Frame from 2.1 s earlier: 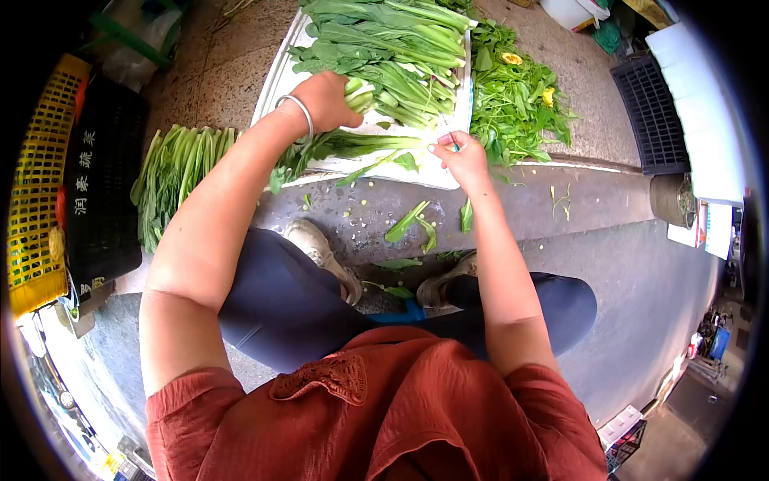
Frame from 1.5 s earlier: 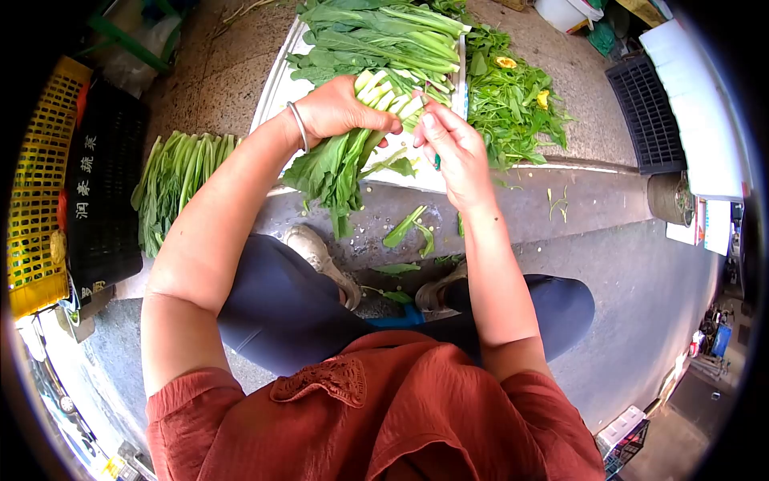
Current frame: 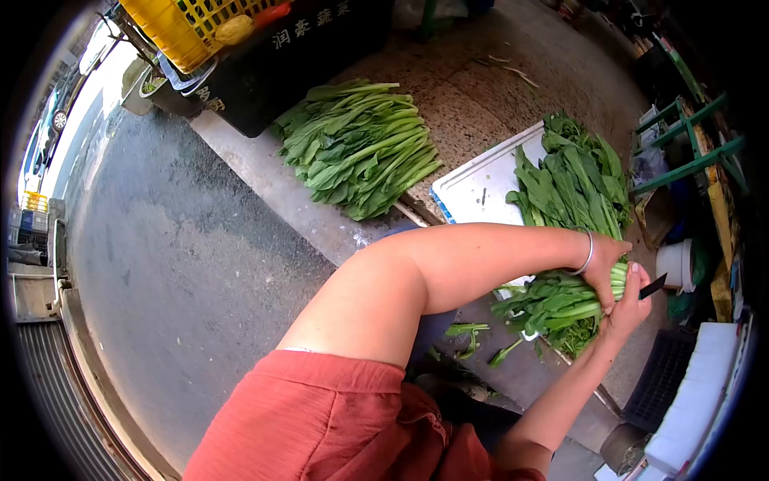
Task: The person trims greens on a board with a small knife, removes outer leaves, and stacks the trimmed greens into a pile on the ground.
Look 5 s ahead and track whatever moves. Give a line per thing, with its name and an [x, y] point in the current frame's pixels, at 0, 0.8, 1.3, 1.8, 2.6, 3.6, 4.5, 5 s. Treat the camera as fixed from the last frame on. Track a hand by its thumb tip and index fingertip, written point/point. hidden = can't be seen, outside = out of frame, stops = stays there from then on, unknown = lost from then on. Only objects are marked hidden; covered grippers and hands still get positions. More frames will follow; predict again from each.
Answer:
small green-handled knife: [650, 287] [534, 157] [519, 173] [507, 187] [507, 202] [604, 343] [620, 307] [592, 333]
bunch of leafy green stalks: [571, 298] [379, 116] [378, 105] hidden hidden hidden hidden hidden
bunch of leafy green stalks: hidden hidden hidden hidden hidden [633, 222] [585, 297] [552, 278]
left hand: [600, 315]/[623, 241] [389, 125]/[382, 85] [396, 142]/[381, 79] [385, 138]/[368, 88] [395, 144]/[380, 85] [636, 235]/[635, 227] [612, 299]/[604, 294] [561, 298]/[567, 269]
right hand: [634, 267]/[630, 262] [515, 148]/[512, 157] [472, 132]/[485, 130] [395, 66]/[389, 72] [513, 218]/[510, 215] [606, 348]/[605, 335] [615, 314]/[611, 298] [605, 320]/[596, 311]

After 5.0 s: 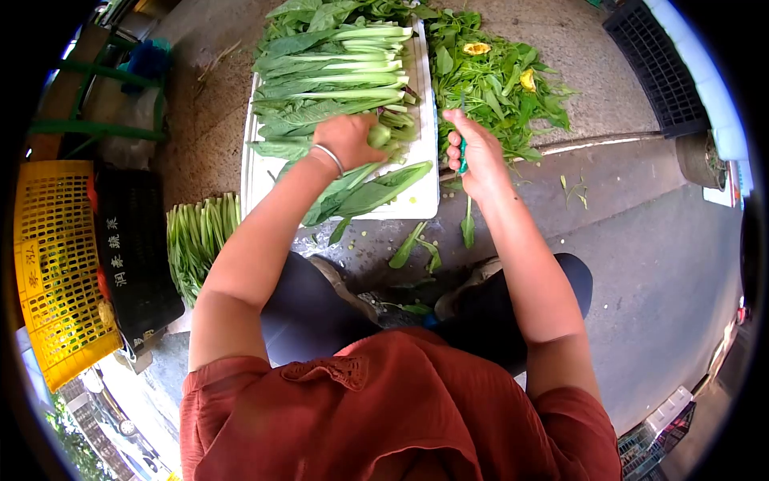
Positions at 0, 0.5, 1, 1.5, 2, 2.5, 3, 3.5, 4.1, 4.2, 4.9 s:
small green-handled knife: [463, 144] [403, 125] [396, 124] [434, 138] [422, 168] [431, 168] [438, 169] [418, 142] [390, 108] [378, 94] [458, 103]
bunch of leafy green stalks: [358, 162] [359, 157] [358, 166] [354, 164] [339, 185] [350, 182] [347, 183] [330, 177] [343, 201] [343, 218] [361, 228]
left hand: [389, 162]/[368, 130] [379, 144]/[371, 120] [392, 148]/[387, 124] [393, 149]/[384, 129] [376, 188]/[367, 163] [380, 182]/[387, 159] [374, 186]/[378, 161] [353, 161]/[367, 136] [389, 170]/[391, 116] [393, 183]/[389, 115] [422, 214]/[381, 124]
right hand: [461, 113]/[449, 116] [405, 138]/[407, 125] [399, 135]/[400, 119] [428, 133]/[422, 130] [414, 167]/[418, 167] [419, 139]/[401, 133] [418, 139]/[407, 139] [483, 88]/[496, 91] [374, 132]/[385, 112] [381, 137]/[386, 108] [423, 95]/[415, 92]

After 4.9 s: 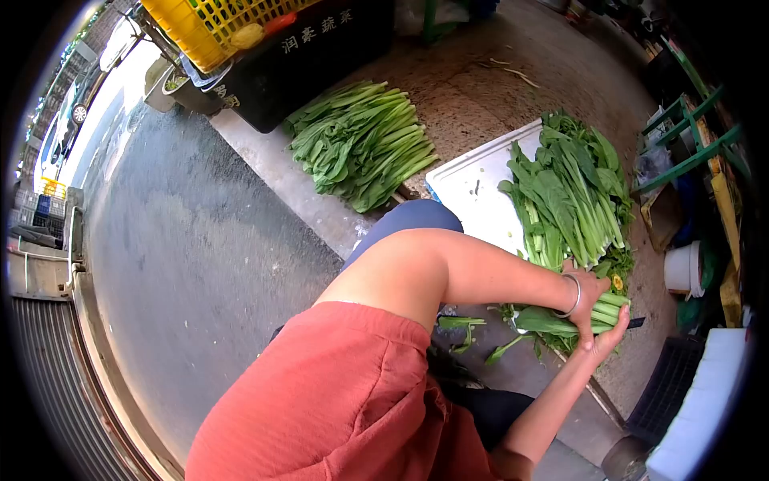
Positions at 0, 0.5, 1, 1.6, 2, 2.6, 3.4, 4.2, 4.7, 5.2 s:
small green-handled knife: [633, 323] [620, 320] [598, 326] [601, 342] [611, 362] [613, 369] [612, 351] [585, 322] [612, 304] [604, 297]
bunch of leafy green stalks: [565, 319] [556, 193] [354, 84] [400, 104] hidden hidden hidden hidden hidden hidden
bunch of leafy green stalks: hidden hidden hidden hidden hidden hidden [577, 229] [621, 234] [578, 273] [572, 279]
left hand: [578, 342]/[598, 285] [570, 217]/[584, 174] [370, 94]/[358, 64] [450, 122]/[455, 113] [583, 470]/[597, 468] [596, 445]/[596, 452] [577, 258]/[589, 227] [627, 257]/[640, 232] [582, 291]/[602, 274] [574, 294]/[589, 285]
right hand: [628, 305]/[617, 292] [641, 312]/[627, 292] [611, 316]/[602, 300] [614, 334]/[606, 317] [626, 356]/[622, 336] [628, 362]/[625, 346] [625, 342]/[617, 329] [598, 312]/[593, 303] [615, 314]/[616, 293] [604, 307]/[603, 289]

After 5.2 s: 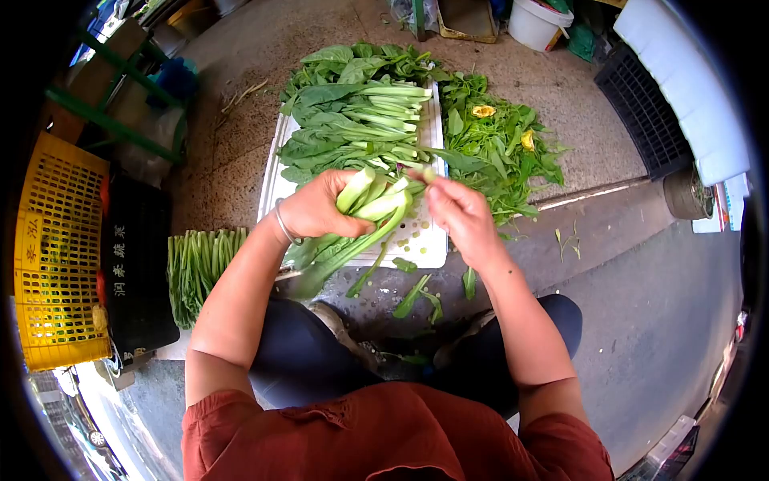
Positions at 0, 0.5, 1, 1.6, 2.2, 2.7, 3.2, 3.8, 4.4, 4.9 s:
small green-handled knife: [421, 180] [416, 198] [441, 216] [438, 209] [442, 190] [419, 190] [445, 184] [438, 187] [444, 196] [437, 194]
bunch of leafy green stalks: [354, 226] [358, 229] [359, 245] [361, 243] [363, 242] [360, 232] [304, 212] [339, 234] [340, 226] [344, 238]
left hand: [371, 234]/[385, 199] [382, 241]/[387, 197] [385, 254]/[393, 209] [387, 250]/[397, 211] [390, 245]/[404, 204] [388, 224]/[390, 184] [326, 189]/[321, 154] [367, 229]/[378, 192] [370, 221]/[377, 183] [374, 228]/[387, 192]
right hand: [427, 193]/[416, 172] [428, 207]/[408, 184] [413, 227]/[413, 208] [430, 200]/[420, 196] [448, 185]/[434, 176] [424, 198]/[414, 170] [435, 172]/[443, 179] [413, 178]/[412, 176] [429, 177]/[419, 165] [425, 177]/[416, 167]

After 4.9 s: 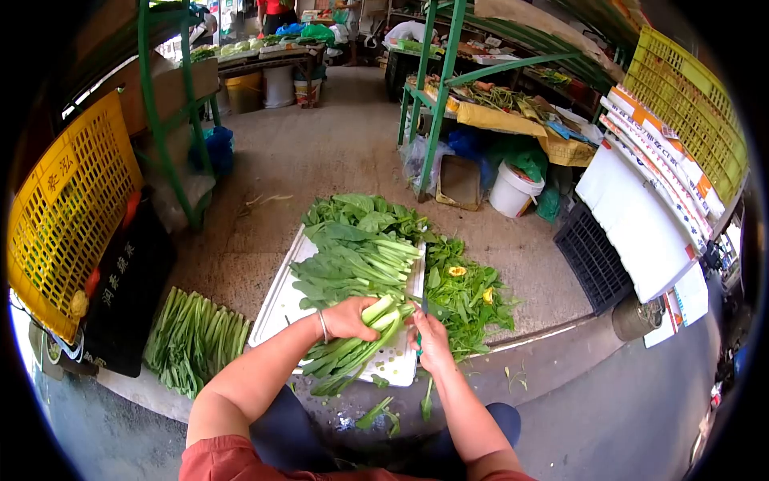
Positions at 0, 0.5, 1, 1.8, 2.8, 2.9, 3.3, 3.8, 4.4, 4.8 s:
small green-handled knife: [422, 325] [425, 320] [434, 300] [443, 313] [453, 321] [457, 319] [479, 322] [488, 323] [473, 329] [421, 315]
bunch of leafy green stalks: [358, 340] [372, 353] [381, 362] [349, 332] [177, 322] [177, 322] hidden hidden hidden hidden
bunch of leafy green stalks: hidden hidden hidden hidden hidden hidden hidden [386, 249] [386, 276] [391, 320]
left hand: [377, 339]/[388, 318] [388, 341]/[403, 316] [407, 355]/[418, 334] [366, 341]/[366, 304] [265, 278]/[261, 264] [306, 276]/[305, 265] [389, 294]/[380, 268] [407, 267]/[409, 245] [408, 283]/[403, 269] [419, 327]/[414, 321]
right hand: [417, 311]/[409, 305] [422, 308]/[409, 307] [412, 309]/[410, 294] [441, 294]/[432, 283] [444, 305]/[439, 296] [449, 303]/[444, 295] [471, 309]/[463, 298] [483, 310]/[471, 301] [474, 308]/[459, 302] [428, 324]/[423, 306]

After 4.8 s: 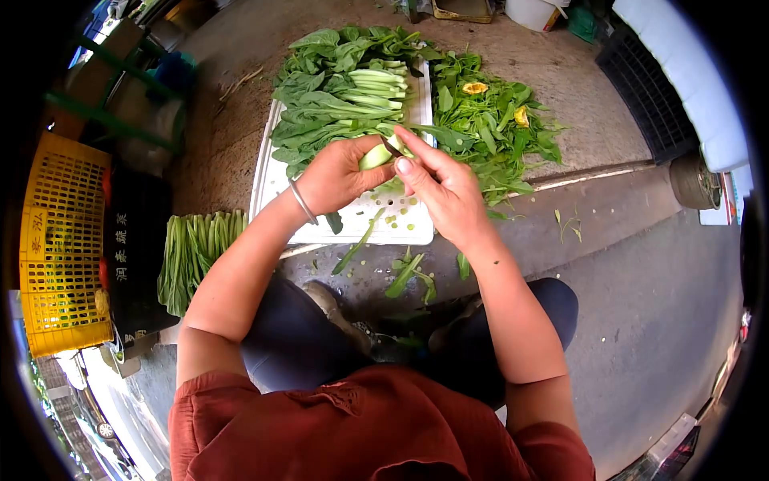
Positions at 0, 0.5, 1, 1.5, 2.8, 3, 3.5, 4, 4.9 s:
small green-handled knife: [394, 152] [448, 164] [406, 70] [386, 65] [420, 135] [404, 149] [455, 148] [415, 138] [414, 159]
bunch of leafy green stalks: [354, 168] [310, 193] [245, 203] [249, 214] [317, 197] [337, 182] [355, 187] [353, 203] [342, 212]
left hand: [398, 170]/[394, 161] [348, 199]/[343, 179] [281, 189]/[287, 174] [291, 200]/[295, 190] [346, 194]/[345, 148] [363, 185]/[362, 139] [377, 187]/[387, 147] [382, 201]/[392, 164] [368, 189]/[382, 157]
right hand: [402, 165]/[399, 136] [438, 139]/[437, 141] [381, 78]/[407, 80] [359, 75]/[373, 71] [384, 135]/[383, 120] [397, 151]/[395, 126] [450, 127]/[443, 117] [412, 150]/[411, 123] [388, 163]/[387, 155]

